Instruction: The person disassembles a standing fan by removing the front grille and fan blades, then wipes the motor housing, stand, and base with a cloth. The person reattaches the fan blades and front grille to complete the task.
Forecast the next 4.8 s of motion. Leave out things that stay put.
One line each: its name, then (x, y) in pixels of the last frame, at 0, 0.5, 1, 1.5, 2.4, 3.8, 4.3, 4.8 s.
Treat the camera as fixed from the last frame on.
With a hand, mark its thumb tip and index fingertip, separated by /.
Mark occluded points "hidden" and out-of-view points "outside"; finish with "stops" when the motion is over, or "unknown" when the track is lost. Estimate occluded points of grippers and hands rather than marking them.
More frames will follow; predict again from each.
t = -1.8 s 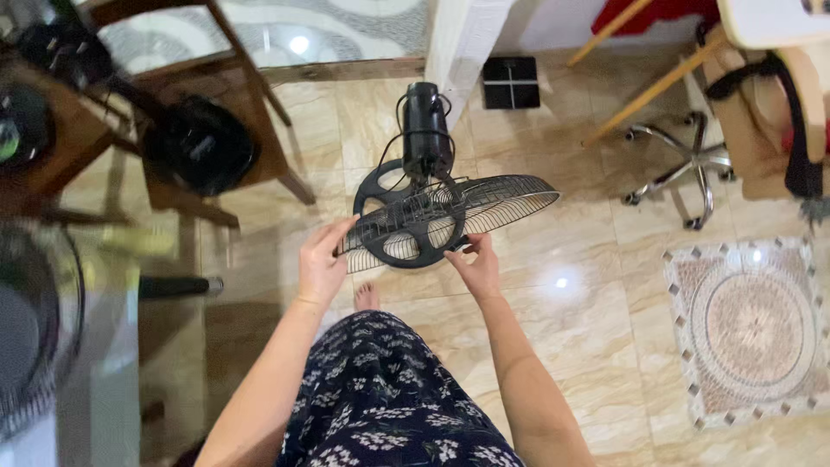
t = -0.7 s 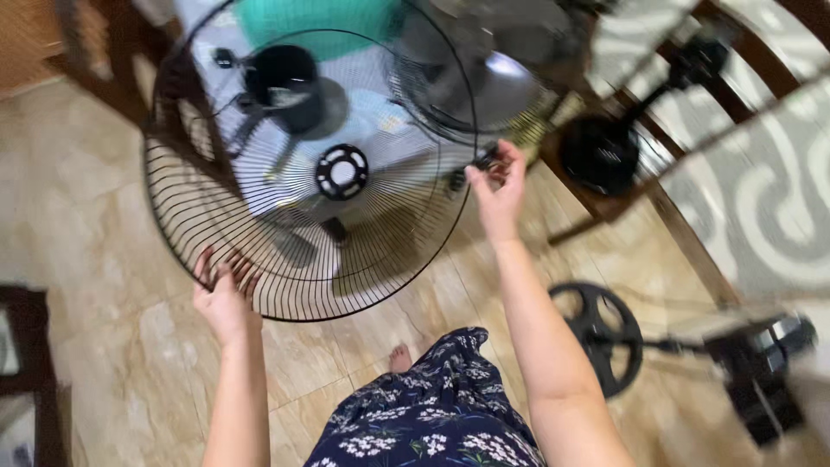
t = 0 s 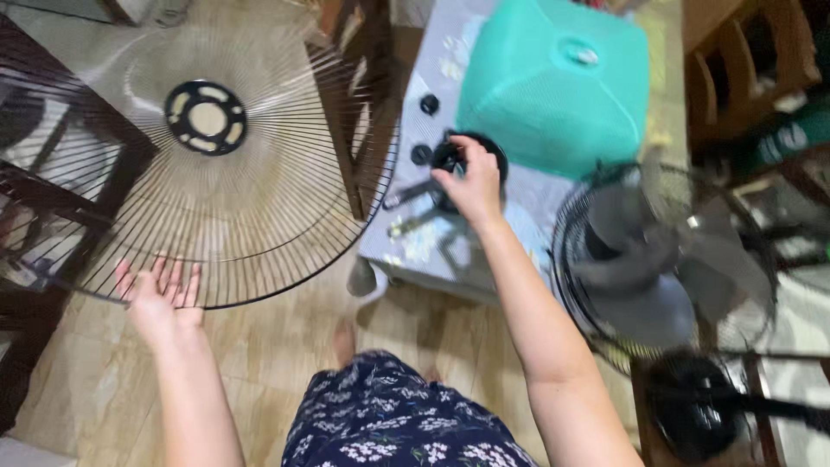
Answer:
large black wire fan grille: (205, 118) (244, 118) (285, 77) (415, 57) (471, 97) (672, 298) (647, 310) (639, 307)
black plastic grille lock nut: (446, 156) (473, 189) (421, 224) stops
stack of fan grilles and grey blades: (661, 259) (661, 259) (661, 259) (661, 259) (628, 256) (685, 273) (639, 292) (645, 298)
left hand: (144, 273)/(124, 261) (189, 246)/(177, 234) (217, 203)/(205, 189) (299, 157)/(292, 143) (353, 191)/(335, 169) (513, 256)/(514, 252) (488, 232)/(489, 241) (541, 262)/(560, 221)
right hand: (437, 174)/(455, 141) (483, 193)/(479, 184) (454, 168)/(462, 145) (692, 336)/(728, 352) (636, 363)/(638, 355) (674, 401)/(682, 389) (612, 392)/(608, 377) (635, 414)/(630, 413)

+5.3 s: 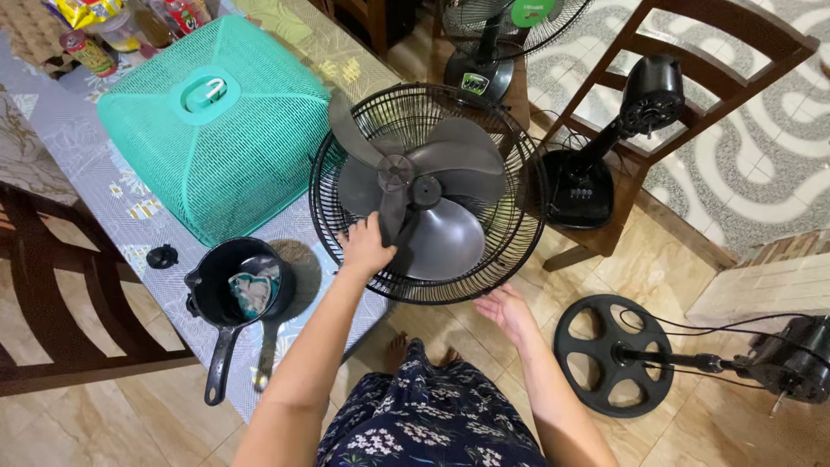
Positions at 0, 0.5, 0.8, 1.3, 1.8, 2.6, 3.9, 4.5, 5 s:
black water dipper with handle: (239, 284) (239, 284) (239, 284) (260, 282) (285, 310) (240, 344) stops
grey cloth with teal trim: (253, 291) (253, 291) (253, 291) (253, 291) (302, 314) (279, 295) (299, 318) (311, 312) (309, 312)
left hand: (394, 250)/(372, 210) (359, 264)/(325, 223) (229, 298)/(186, 276) (258, 319)/(209, 289) (280, 341)/(248, 290) (293, 322)/(282, 299) (289, 297)/(304, 298) (297, 286)/(287, 300) (321, 323)/(324, 319)
right hand: (492, 290)/(487, 280) (500, 284)/(515, 267) (520, 261)/(530, 259) (502, 273)/(510, 261) (306, 298)/(299, 286) (262, 283)/(271, 267) (283, 296)/(284, 297) (325, 281)/(314, 289) (318, 288)/(302, 292)

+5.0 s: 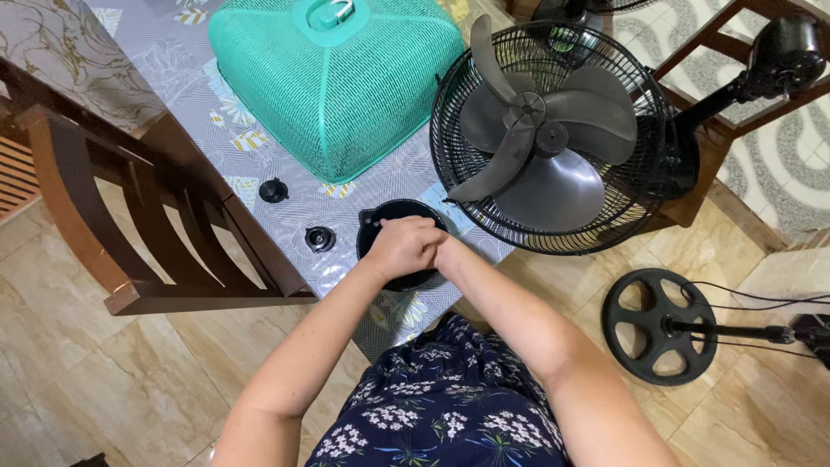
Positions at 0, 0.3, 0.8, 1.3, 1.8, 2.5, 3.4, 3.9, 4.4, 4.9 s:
grey cloth with teal trim: (406, 239) (410, 238) (381, 241) (413, 240) hidden hidden hidden hidden (455, 222) (769, 381)
left hand: (433, 245)/(437, 241) (399, 229)/(388, 205) (352, 203)/(370, 218) (446, 227)/(428, 230) (462, 288)/(440, 283) (365, 213)/(412, 224) (436, 275)/(440, 269) (416, 245)/(410, 247) (494, 209)/(472, 213) (787, 363)/(804, 357)
right hand: (399, 222)/(382, 226) (405, 207)/(401, 222) (390, 228)/(382, 229) (401, 200)/(378, 205) (366, 249)/(379, 258) (369, 261)/(372, 254) (370, 236)/(361, 237) (378, 219)/(372, 228) (470, 233)/(472, 234) (814, 387)/(791, 382)

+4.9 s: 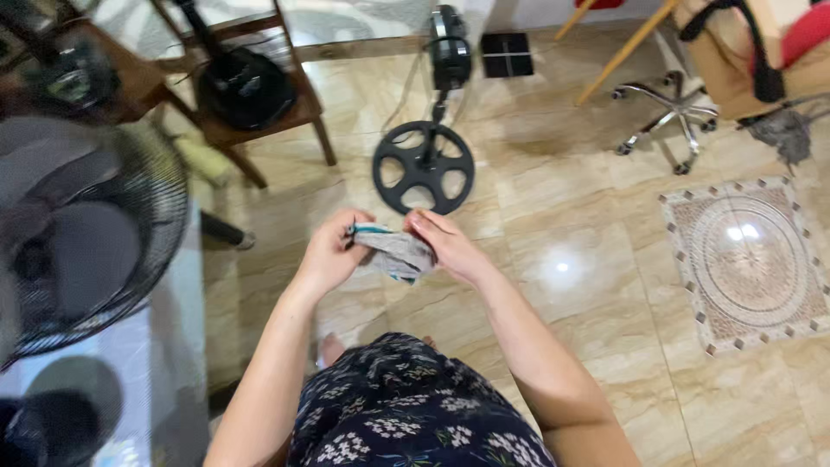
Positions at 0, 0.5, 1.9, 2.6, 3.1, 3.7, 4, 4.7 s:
grey cloth with teal trim: (393, 252) (519, 162) (442, 150) (432, 142) (453, 139) (440, 144) (446, 141) (445, 126)
left hand: (372, 243)/(372, 229) (473, 169)/(476, 159) (422, 131)/(418, 132) (426, 125)/(422, 128) (433, 129)/(433, 136) (435, 126)/(436, 130) (424, 128)/(423, 132) (434, 126)/(431, 127)
right hand: (415, 222)/(407, 231) (539, 139)/(514, 145) (439, 133)/(435, 140) (437, 141)/(433, 143) (447, 131)/(444, 139) (442, 147)/(435, 147) (445, 136)/(440, 143) (444, 127)/(446, 131)

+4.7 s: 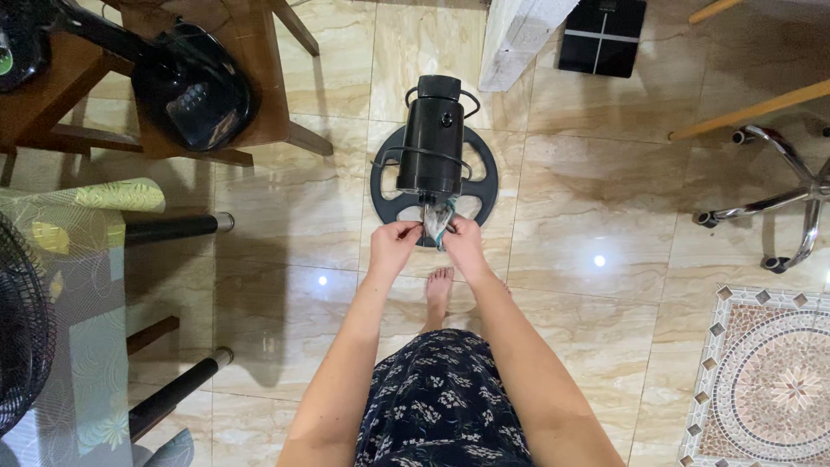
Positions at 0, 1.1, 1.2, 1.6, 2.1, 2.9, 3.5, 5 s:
grey cloth with teal trim: (438, 221) (435, 219) (437, 228) (436, 235) (436, 230) (440, 223) (443, 236) (452, 253)
left hand: (418, 228)/(416, 224) (422, 236)/(426, 233) (423, 235)/(427, 235) (405, 232)/(414, 232) (419, 239)/(417, 233) (421, 252)/(409, 236) (434, 255)/(417, 247) (411, 274)/(402, 273)
right hand: (435, 225)/(438, 226) (432, 230)/(429, 232) (434, 232)/(430, 231) (439, 224)/(431, 222) (434, 230)/(431, 225) (445, 244)/(437, 240) (453, 239)/(445, 238) (444, 264)/(443, 264)

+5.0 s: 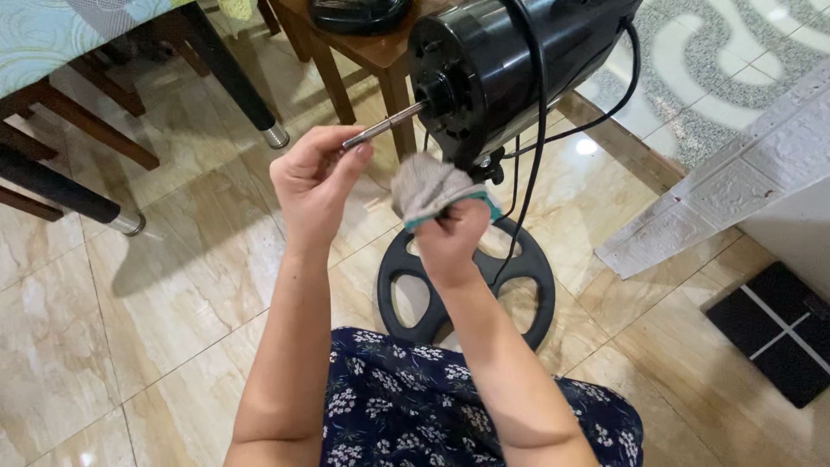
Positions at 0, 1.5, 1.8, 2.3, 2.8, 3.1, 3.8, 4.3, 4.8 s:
grey cloth with teal trim: (438, 191) (411, 172) (408, 168) (412, 163) (413, 221) (467, 280) (538, 87) (555, 59) (614, 43)
left hand: (367, 148)/(359, 126) (382, 145)/(373, 131) (386, 147)/(319, 97) (383, 165)/(338, 118) (382, 195)/(380, 172) (428, 279)/(435, 261) (463, 179)/(441, 117) (477, 176)/(376, 77) (499, 123)/(373, 23)
right hand: (413, 192)/(414, 189) (418, 135)/(410, 126) (421, 126)/(406, 114) (402, 142)/(397, 134) (405, 210)/(408, 188) (464, 262)/(477, 235) (538, 28)/outside (564, 12)/outside outside

